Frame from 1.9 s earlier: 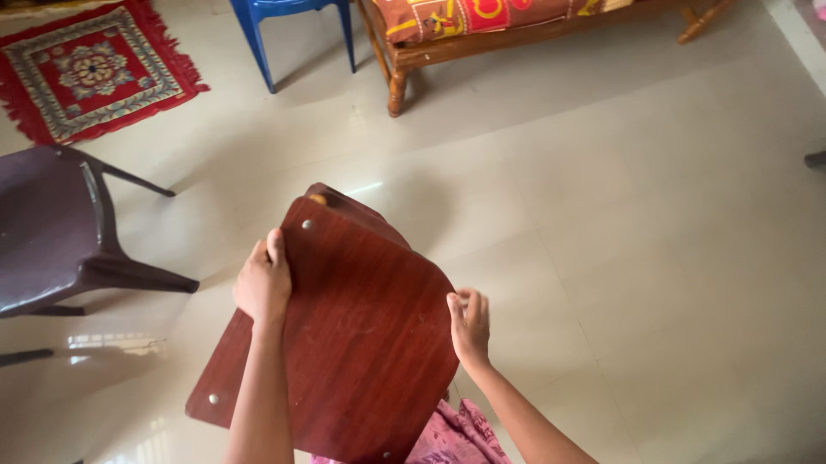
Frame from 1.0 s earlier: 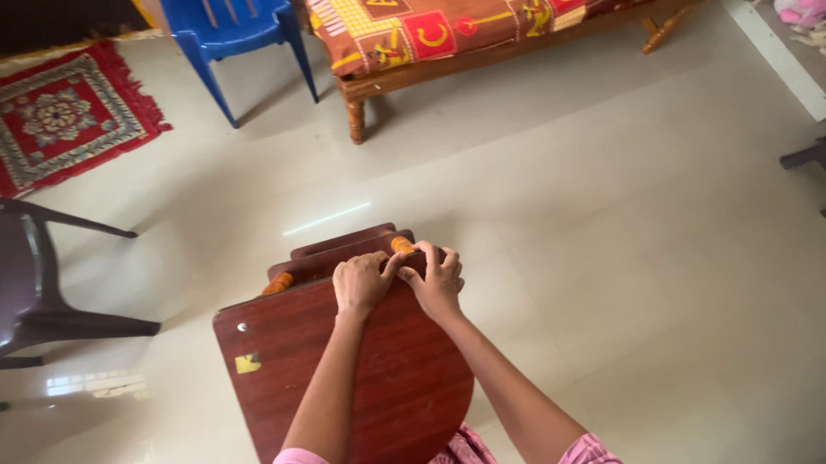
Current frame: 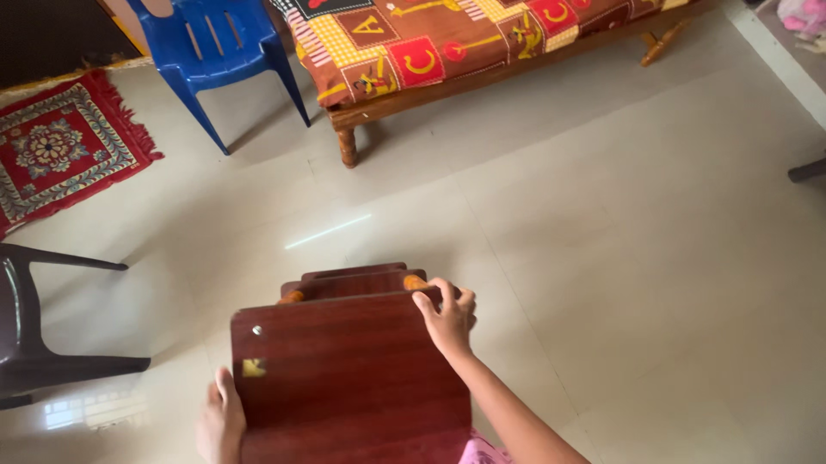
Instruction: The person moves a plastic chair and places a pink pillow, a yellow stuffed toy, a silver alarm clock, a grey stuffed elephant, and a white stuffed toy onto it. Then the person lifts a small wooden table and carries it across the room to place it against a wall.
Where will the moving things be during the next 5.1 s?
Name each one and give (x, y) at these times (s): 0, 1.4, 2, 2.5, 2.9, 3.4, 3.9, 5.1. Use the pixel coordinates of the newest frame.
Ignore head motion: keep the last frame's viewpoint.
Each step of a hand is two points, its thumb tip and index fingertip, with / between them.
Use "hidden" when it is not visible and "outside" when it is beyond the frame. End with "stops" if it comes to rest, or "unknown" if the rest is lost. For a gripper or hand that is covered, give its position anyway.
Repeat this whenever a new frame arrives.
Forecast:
small reddish-brown wooden table: (351, 374) (435, 332) (446, 330) (441, 309) (433, 316) (499, 275) (539, 250) (594, 220)
left hand: (227, 367)/(224, 383) (404, 224)/(394, 259) (408, 232)/(401, 267) (343, 291)/(304, 298) (331, 331)/(315, 345) (409, 232)/(387, 256) (494, 151)/(472, 169) (583, 132)/(561, 155)
right hand: (415, 298)/(429, 288) (562, 317)/(554, 323) (426, 253)/(408, 225) (410, 270)/(401, 232) (414, 260)/(407, 227) (513, 212)/(507, 188) (579, 208)/(586, 196) (642, 201)/(660, 186)

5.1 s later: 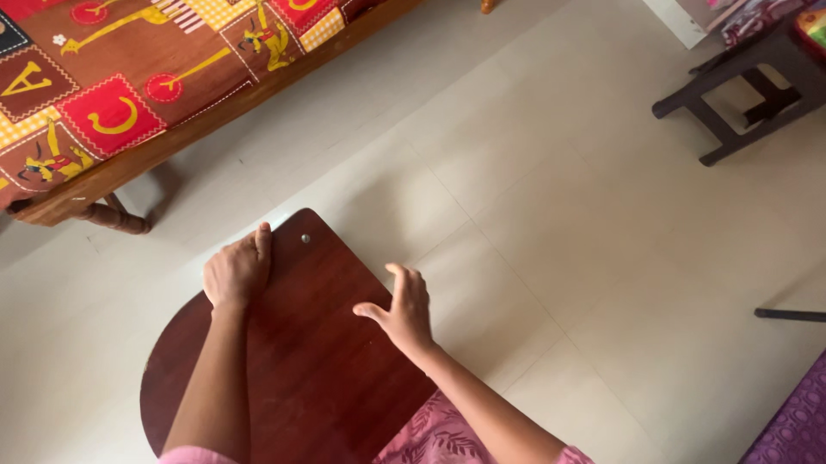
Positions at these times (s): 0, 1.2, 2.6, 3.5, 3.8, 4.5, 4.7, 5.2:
small reddish-brown wooden table: (290, 354) (311, 341) (433, 242) (421, 246) (414, 233) (481, 173) (504, 163) (522, 133)
left hand: (265, 227)/(266, 249) (168, 367)/(185, 395) (446, 124)/(428, 146) (273, 234)/(264, 248) (273, 215)/(290, 241) (384, 86)/(375, 117) (445, 50)/(431, 73) (481, 57)/(472, 100)
right hand: (352, 309)/(386, 270) (276, 270)/(291, 237) (511, 199)/(525, 183) (429, 143)/(429, 144) (434, 133)/(439, 138) (508, 94)/(513, 70) (466, 99)/(470, 73) (555, 47)/(560, 52)

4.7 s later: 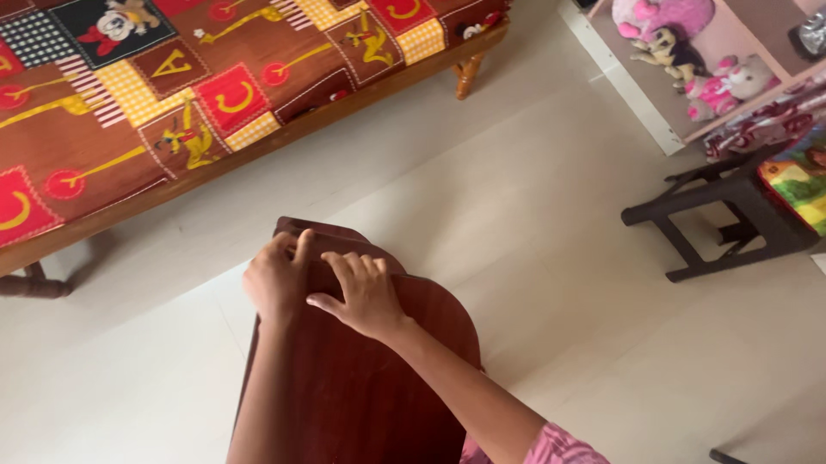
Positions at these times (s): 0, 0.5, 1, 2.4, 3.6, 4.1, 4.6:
small reddish-brown wooden table: (355, 367) (394, 319) (445, 314) (433, 278) (521, 235) (536, 221) (538, 222)
left hand: (308, 231)/(298, 247) (362, 229)/(352, 269) (448, 213)/(429, 244) (306, 268)/(309, 276) (511, 132)/(491, 158) (487, 137)/(478, 169) (488, 144)/(478, 154)
right hand: (318, 294)/(336, 256) (442, 229)/(460, 222) (510, 245)/(524, 249) (421, 199)/(450, 211) (571, 193)/(590, 211) (560, 155)/(567, 122) (521, 182)/(500, 121)

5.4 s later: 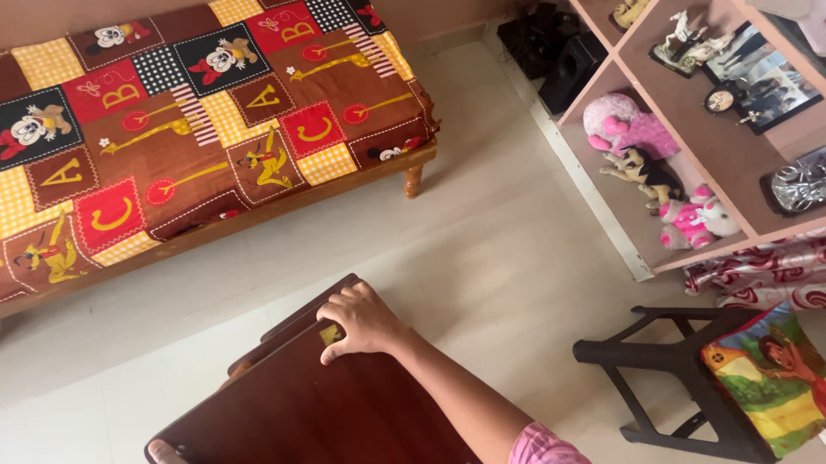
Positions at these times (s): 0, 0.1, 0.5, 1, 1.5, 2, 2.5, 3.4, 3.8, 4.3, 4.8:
small reddish-brown wooden table: (329, 412) (330, 410) (376, 391) (441, 342) (484, 329) (506, 324) (516, 309) (501, 304) (552, 250) (578, 233) (587, 233)
left hand: (159, 408)/(174, 413) (159, 413)/(176, 414) (237, 335)/(232, 368) (392, 212)/(377, 236) (493, 197)/(473, 218) (512, 195)/(489, 195) (466, 184)/(432, 183) (372, 325)/(376, 342) (465, 203)/(459, 235) (581, 125)/(558, 156) (596, 121)/(570, 135)
right hand: (325, 366)/(327, 318) (334, 358)/(337, 310) (411, 318)/(418, 276) (511, 302)/(530, 281) (559, 317)/(571, 313) (557, 303)/(578, 279) (481, 272)/(467, 234) (486, 249)/(483, 225) (569, 187)/(566, 177) (629, 188)/(633, 203) (633, 192)/(641, 193)

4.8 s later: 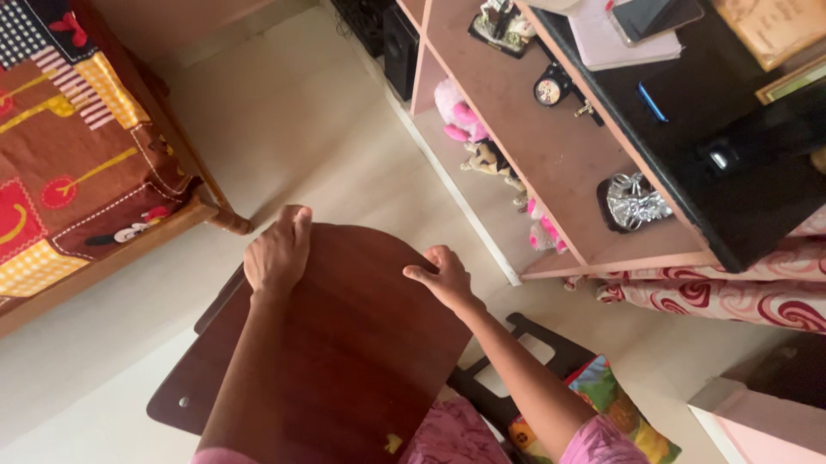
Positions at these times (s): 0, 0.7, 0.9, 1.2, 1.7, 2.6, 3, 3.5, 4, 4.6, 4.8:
small reddish-brown wooden table: (323, 354) (318, 346) (315, 345) (317, 338) (355, 280) (373, 225) (372, 195) (351, 171) (313, 156) (284, 138) (285, 136)
left hand: (305, 211)/(298, 219) (227, 276)/(181, 261) (172, 368)/(125, 388) (174, 364)/(165, 374) (266, 227)/(220, 207) (350, 148)/(325, 142) (339, 112)/(313, 130) (331, 83)/(309, 103) (284, 71)/(271, 96) (363, 52)/(363, 41) (369, 63)/(364, 58)
right hand: (404, 269)/(429, 255) (261, 310)/(264, 256) (246, 304)/(257, 251) (250, 286)/(263, 237) (349, 190)/(372, 159) (410, 135)/(455, 118) (431, 129)/(471, 123) (418, 112)/(459, 104) (369, 86)/(413, 84) (332, 78)/(376, 63) (339, 100)/(385, 74)

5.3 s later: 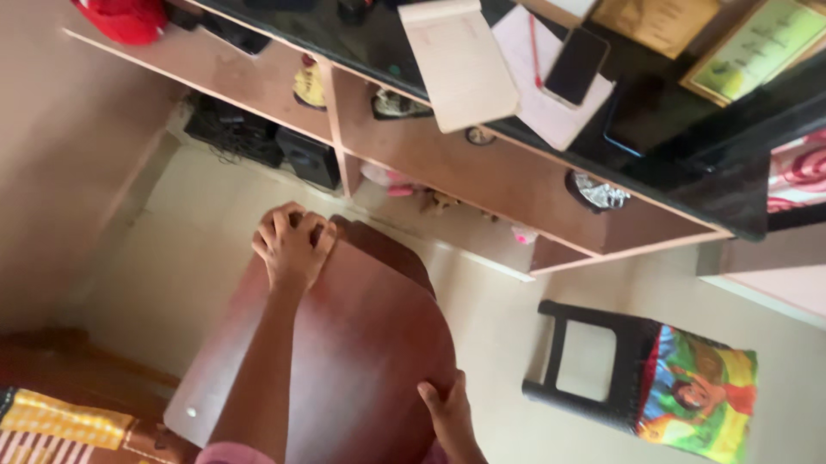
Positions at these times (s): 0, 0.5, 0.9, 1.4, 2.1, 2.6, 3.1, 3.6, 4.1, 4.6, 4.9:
small reddish-brown wooden table: (329, 361) (255, 369) (178, 374) (138, 365) (140, 376) (162, 347) (108, 329) (80, 252) (31, 219) (31, 238) (41, 201)
left hand: (330, 229)/(320, 229) (166, 259)/(153, 257) (145, 257)/(128, 252) (74, 275)/(59, 283) (53, 305)/(45, 317) (42, 285)/(38, 302) outside outside/(29, 371) outside outside outside
right hand: (420, 381)/(442, 370) (332, 325)/(358, 325) (180, 280)/(216, 262) (62, 272)/(96, 240) (253, 293)/(292, 254) (277, 289)/(309, 268) (105, 213)/(142, 187) outside outside outside outside

